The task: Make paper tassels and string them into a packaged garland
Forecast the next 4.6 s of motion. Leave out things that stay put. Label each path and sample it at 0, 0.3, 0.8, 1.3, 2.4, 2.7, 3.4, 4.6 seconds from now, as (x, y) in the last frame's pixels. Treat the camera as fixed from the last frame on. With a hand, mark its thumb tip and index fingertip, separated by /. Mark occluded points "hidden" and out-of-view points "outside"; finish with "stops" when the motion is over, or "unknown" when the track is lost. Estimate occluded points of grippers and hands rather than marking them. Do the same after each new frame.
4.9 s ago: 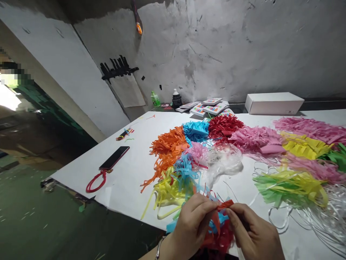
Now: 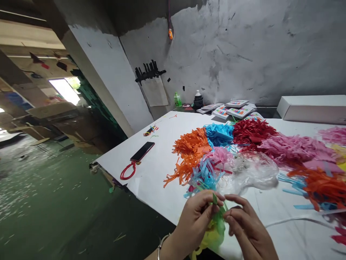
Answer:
green paper tassel: (216, 215) (244, 234) (279, 259) (265, 250) (241, 225) (241, 222) (242, 217) (308, 226)
yellow paper tassel: (208, 238) (221, 253) (231, 259) outside (216, 241) (216, 241) (216, 241) (244, 242)
needle with white string: (226, 208) (239, 214) (268, 227) hidden (261, 239) (262, 236) (267, 230) (269, 236)
left hand: (220, 205)/(226, 210) (236, 217)/(243, 222) (265, 249)/(269, 256) (259, 240)/(251, 233) (258, 251)/(263, 254) (260, 248)/(260, 250) (262, 249)/(264, 249) (240, 201)/(233, 210)

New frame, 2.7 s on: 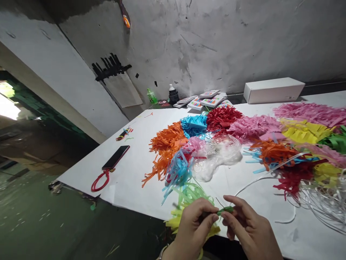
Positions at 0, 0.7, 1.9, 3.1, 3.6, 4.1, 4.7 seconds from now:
green paper tassel: (195, 198) (199, 193) (240, 182) stops
yellow paper tassel: (180, 220) (180, 220) (204, 214) (206, 215) (205, 202) (206, 199) (204, 224)
needle with white string: (221, 204) (224, 198) (224, 202) (218, 208) (225, 204) (238, 199) (232, 205)
left hand: (217, 214)/(219, 215) (220, 214)/(222, 213) (202, 181)/(200, 190) (210, 209)/(216, 209) (201, 205)/(203, 194) (179, 194)/(186, 191) (221, 213)/(223, 220)
right hand: (225, 212)/(221, 200) (227, 211)/(223, 202) (226, 205)/(223, 207) (224, 214)/(217, 214) (232, 211)/(226, 208) (244, 207)/(239, 203) (237, 216)/(233, 214)

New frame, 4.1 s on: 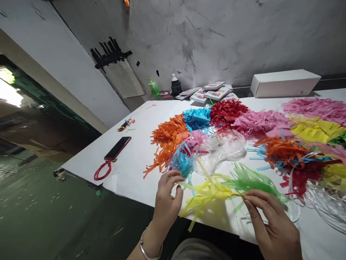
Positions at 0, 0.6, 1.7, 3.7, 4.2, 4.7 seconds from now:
yellow paper tassel: (208, 195) (205, 220) (189, 198) (187, 187) stops
pink paper tassel: (197, 139) (197, 139) (197, 139) (211, 215) (211, 215) (208, 202)
needle with white string: (242, 196) (235, 202) (221, 196) (237, 192) (230, 193) (223, 194)
left hand: (180, 187)/(187, 185) (225, 211)/(225, 216) (221, 211)/(226, 210) (220, 193)/(223, 199) (220, 196)/(218, 195) (221, 206)/(226, 208)
right hand: (248, 205)/(243, 201) (241, 214)/(236, 211) (227, 211)/(222, 200) (239, 203)/(233, 198) unknown

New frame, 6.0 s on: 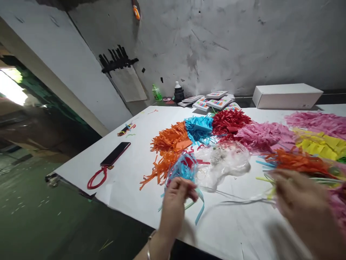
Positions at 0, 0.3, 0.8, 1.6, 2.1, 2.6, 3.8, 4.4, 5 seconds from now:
red paper tassel: (187, 162) (187, 162) (187, 162) (191, 174) (197, 219) (206, 203) (212, 216) (211, 216) (209, 208)
blue paper tassel: (182, 172) (182, 172) (166, 170) (174, 187) stops
needle with white string: (203, 189) (207, 191) (204, 189) (217, 178) (220, 206) (225, 209) stops
left hand: (187, 180)/(188, 187) (205, 191)/(207, 185) (154, 170)/(160, 159) (179, 181)/(189, 179) (186, 219)/(196, 222) (186, 215)/(191, 204) (214, 209)/(215, 205) (214, 209)/(217, 206) (214, 219)/(225, 214)

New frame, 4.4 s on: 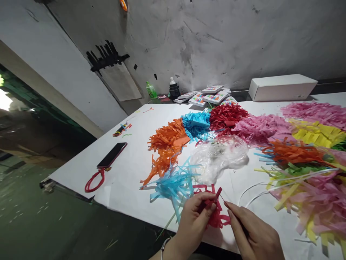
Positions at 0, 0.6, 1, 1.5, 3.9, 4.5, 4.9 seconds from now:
red paper tassel: (212, 209) (210, 202) (203, 197) (221, 239) stops
blue paper tassel: (176, 185) (176, 185) (176, 185) (172, 185) (212, 211) (210, 207) (209, 207)
needle with white string: (224, 201) (224, 201) (223, 193) (174, 188) hidden hidden (226, 211)
left hand: (214, 203)/(217, 200) (215, 213)/(226, 207) (219, 217)/(231, 209) (151, 196)/(152, 197) (220, 211)/(224, 210) (217, 207)/(221, 206) (218, 205)/(218, 207)
right hand: (233, 218)/(225, 205) (229, 209)/(223, 201) (228, 200)/(227, 201) (172, 188)/(169, 195) unknown

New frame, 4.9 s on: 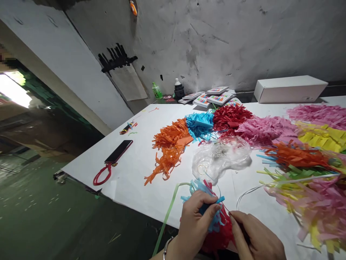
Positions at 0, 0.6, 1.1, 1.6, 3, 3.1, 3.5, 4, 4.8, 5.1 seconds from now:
blue paper tassel: (210, 204) (211, 206) (212, 201) (210, 199) (220, 221) stops
orange paper tassel: (164, 162) (164, 162) (164, 162) (164, 162) (188, 177) (197, 184) (206, 200) (210, 218) (208, 219) (210, 225)
needle with white string: (226, 209) (227, 210) (228, 211) (227, 210) hidden hidden (219, 192) (225, 194) (224, 197) (222, 197)
left hand: (218, 202)/(218, 205) (218, 201)/(216, 203) (218, 207)/(219, 210) (219, 213)/(221, 221) (185, 163)/(186, 172) (201, 177)/(198, 189) (216, 206)/(221, 192) (215, 190)/(222, 198) (216, 194)/(220, 203) (225, 205)/(221, 219)

